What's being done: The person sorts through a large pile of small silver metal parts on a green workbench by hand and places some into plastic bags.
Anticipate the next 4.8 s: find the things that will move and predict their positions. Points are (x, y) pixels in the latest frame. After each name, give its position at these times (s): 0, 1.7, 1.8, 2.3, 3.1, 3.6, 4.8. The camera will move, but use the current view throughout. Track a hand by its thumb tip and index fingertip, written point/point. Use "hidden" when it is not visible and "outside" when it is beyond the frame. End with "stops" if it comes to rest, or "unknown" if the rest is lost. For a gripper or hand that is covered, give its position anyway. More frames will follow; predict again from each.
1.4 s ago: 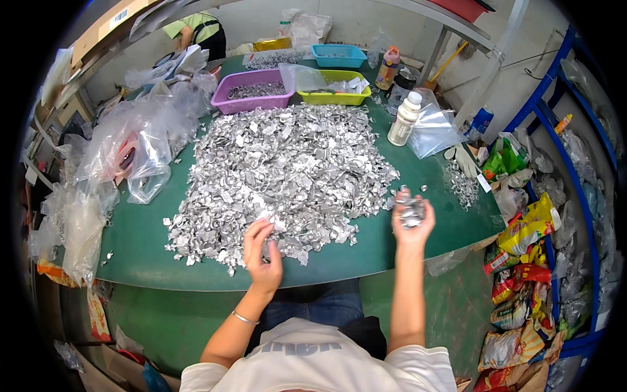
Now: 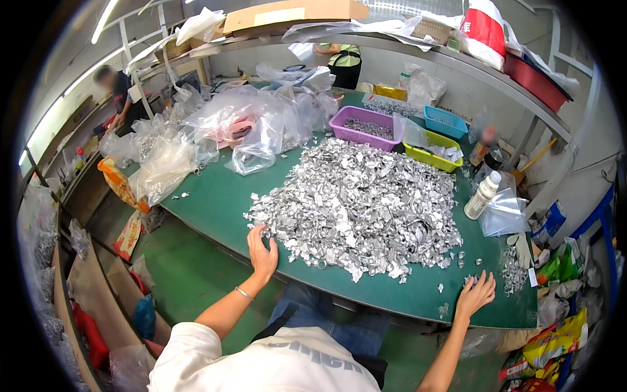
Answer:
clear plastic bag: hidden hidden hidden (421, 5) outside outside (258, 121)
left hand: (271, 240)/(263, 227) (380, 15)/outside (394, 33)/outside (390, 35)/(384, 39) (393, 23)/(393, 11) (423, 25)/outside (207, 132)/(209, 133)
right hand: (474, 280)/(485, 272) (488, 195)/(487, 183) (482, 135)/(478, 122) (403, 25)/(405, 19) outside unknown

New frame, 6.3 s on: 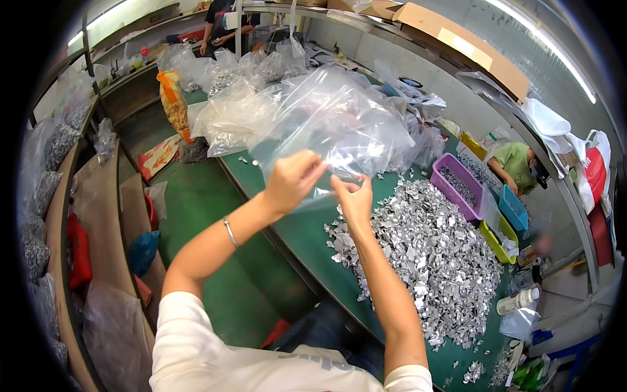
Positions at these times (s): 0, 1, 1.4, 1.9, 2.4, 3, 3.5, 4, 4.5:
clear plastic bag: (328, 137) (311, 174) (318, 183) (309, 184) stops
handful of silver metal parts: (474, 372) (474, 372) (474, 372) (474, 372) (466, 371) (468, 373) (468, 375) (468, 372) (450, 375)
left hand: (327, 164)/(318, 165) (321, 153)/(324, 147) (324, 165)/(320, 142) (339, 263)/(342, 247) (401, 362)/(413, 361) (461, 372)/(474, 367) (471, 363)/(474, 356) (470, 357)/(471, 363) (460, 367)/(458, 371)
right hand: (341, 177)/(343, 182) (319, 207)/(326, 209) (320, 221)/(330, 210) (465, 359)/(478, 354) (465, 370)/(477, 366) (483, 374)/(482, 373) (475, 382)/(476, 379) (471, 381)/(472, 377) (467, 379)/(470, 378)

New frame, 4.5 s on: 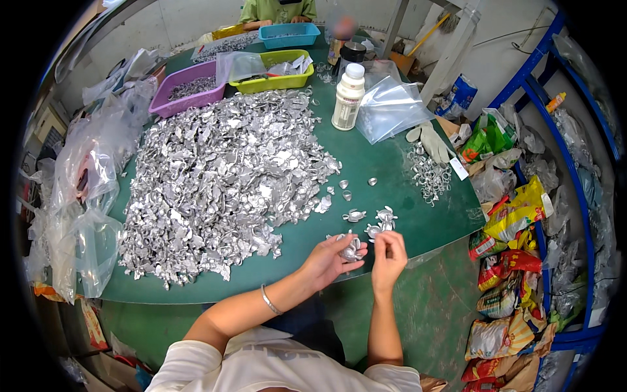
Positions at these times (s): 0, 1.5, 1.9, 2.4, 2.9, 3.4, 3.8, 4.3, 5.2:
handful of silver metal parts: (351, 250) (341, 270) (341, 278) (336, 278) (336, 276) (340, 279) (326, 282) (323, 274) (284, 270)
left hand: (347, 234)/(356, 236) (348, 252)/(355, 244) (356, 272)/(358, 249) (348, 268)/(354, 257) (341, 264)/(348, 257) (346, 275)/(351, 273) (328, 242)/(349, 253) (332, 261)/(338, 243) (283, 262)/(289, 244)
right hand: (375, 237)/(378, 233) (370, 240)/(385, 225) (356, 261)/(368, 235) (351, 260)/(372, 236) (364, 256)/(367, 235) (366, 253)/(366, 241) (336, 267)/(336, 261) (382, 219)/(399, 213) (292, 264)/(294, 246)

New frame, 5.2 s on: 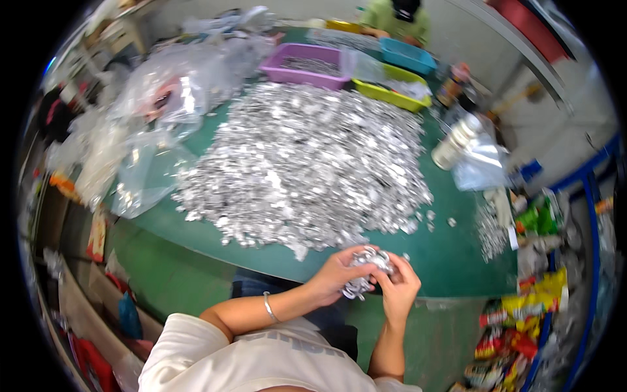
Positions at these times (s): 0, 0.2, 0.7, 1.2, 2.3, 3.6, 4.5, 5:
handful of silver metal parts: (365, 271) (341, 268) (174, 164) (158, 159) (150, 166) stops
left hand: (372, 265)/(377, 251) (348, 253)/(355, 249) (156, 153)/(160, 155) (144, 149)/(137, 144) (277, 252)/(272, 227) (311, 264)/(319, 249) (299, 260)/(311, 256) (299, 257)/(309, 253)
right hand: (374, 269)/(383, 254) (351, 264)/(357, 243) (327, 255)/(325, 247) (330, 251)/(328, 247) (354, 257)/(358, 248) (359, 249)/(365, 249) (354, 211)/(357, 209) (357, 224)/(360, 223)

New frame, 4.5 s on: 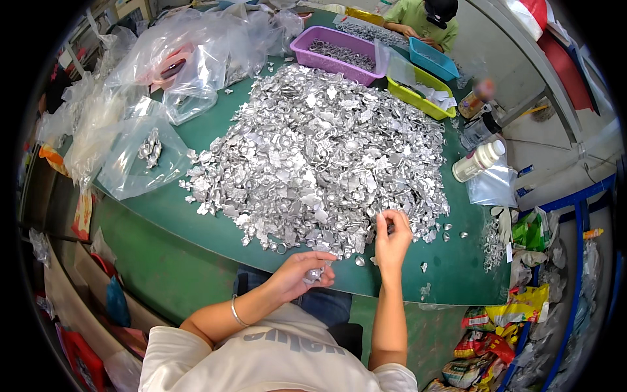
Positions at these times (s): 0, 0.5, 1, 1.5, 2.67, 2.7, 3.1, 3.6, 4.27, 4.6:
small bunch of silver metal parts: (315, 274) (313, 273) (309, 268) (307, 271) (325, 253) (320, 250) (299, 264) (219, 211) (229, 194) (209, 178)
left hand: (322, 263)/(333, 259) (322, 261)/(331, 256) (318, 257)/(325, 252) (315, 258)/(324, 256) (313, 233)/(331, 230) (312, 231)/(331, 230) (300, 246)/(314, 237) (230, 213)/(223, 199) (239, 200)/(235, 189) (218, 166)/(219, 169)
right hand: (379, 216)/(382, 215) (383, 230)/(385, 229) (369, 223)/(375, 225) (325, 185)/(330, 180) (341, 232)/(342, 233) (334, 238)/(336, 239) (301, 203)/(305, 175) (292, 205)/(293, 190) (263, 205)/(267, 199) (271, 193)/(272, 186)

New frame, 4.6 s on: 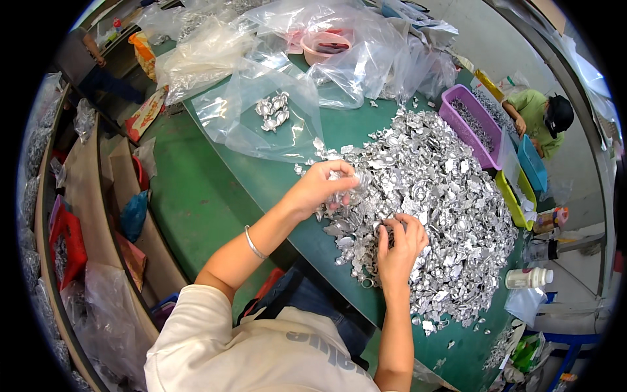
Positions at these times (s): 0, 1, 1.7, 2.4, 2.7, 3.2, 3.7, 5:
left hand: (357, 181)/(354, 184) (317, 182)/(324, 172) (312, 197)/(315, 186) (332, 162)/(338, 153) (330, 164)/(336, 153) (333, 163)/(334, 156) (338, 154)/(342, 151) (335, 223)/(340, 217)
right hand: (383, 230)/(388, 224) (392, 246)/(394, 242) (384, 256)/(387, 252) (382, 254)/(385, 252) (381, 255)/(383, 254) (382, 255)/(384, 253) (383, 257)/(383, 254) (386, 246)/(397, 233)

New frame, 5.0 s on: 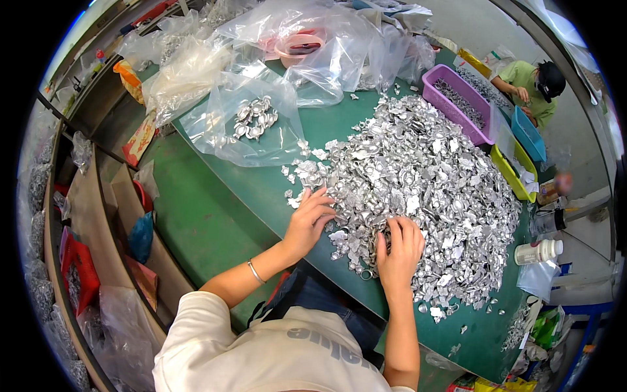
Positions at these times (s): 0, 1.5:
left hand: (329, 219)/(333, 213) (327, 215)/(326, 193)
right hand: (381, 235)/(390, 221) (410, 203)/(425, 188)

